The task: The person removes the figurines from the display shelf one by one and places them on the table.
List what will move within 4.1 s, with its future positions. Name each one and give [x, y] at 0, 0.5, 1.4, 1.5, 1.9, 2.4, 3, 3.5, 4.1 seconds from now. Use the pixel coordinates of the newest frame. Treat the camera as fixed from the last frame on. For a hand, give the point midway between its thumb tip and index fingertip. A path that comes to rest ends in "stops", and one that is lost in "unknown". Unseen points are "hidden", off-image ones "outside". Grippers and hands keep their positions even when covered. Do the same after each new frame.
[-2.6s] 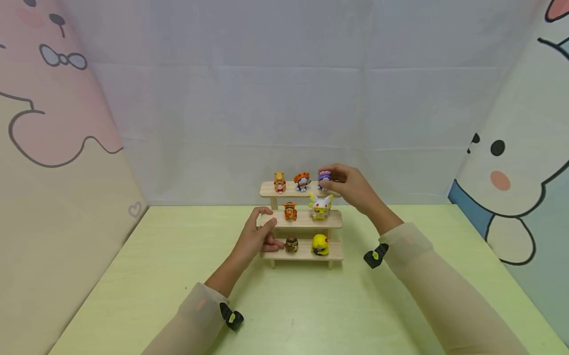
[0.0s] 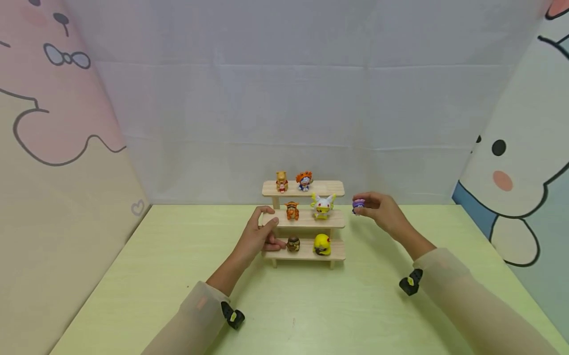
purple figurine: [358, 206] [357, 215] [355, 225] stops
right hand: [353, 204] [351, 214] [349, 223] [349, 223] [349, 222] [351, 216] [349, 198] [346, 180] [325, 168]

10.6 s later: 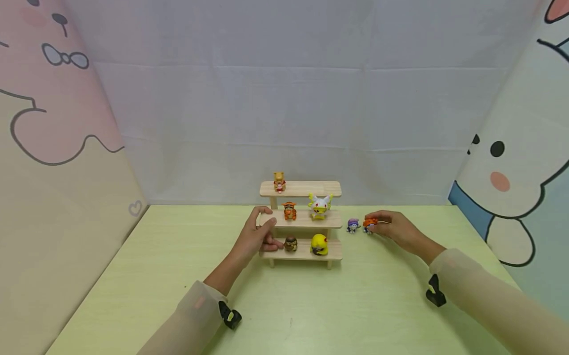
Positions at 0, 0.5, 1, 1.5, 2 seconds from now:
right hand: [365, 223] [367, 221] [372, 210] [366, 192] [350, 176]

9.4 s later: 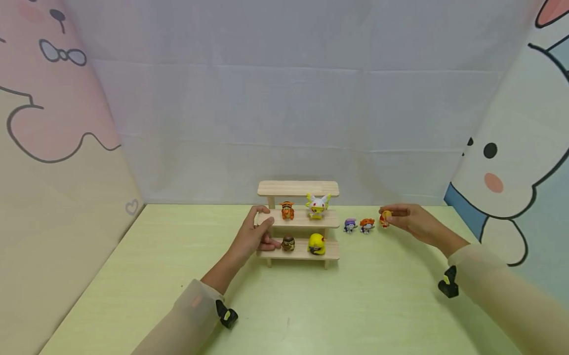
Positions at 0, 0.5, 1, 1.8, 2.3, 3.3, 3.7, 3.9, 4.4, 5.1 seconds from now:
right hand: [382, 213] [379, 221] [379, 221] [381, 216] [384, 206] [363, 196] [350, 197] [344, 198] [337, 201] [331, 200]

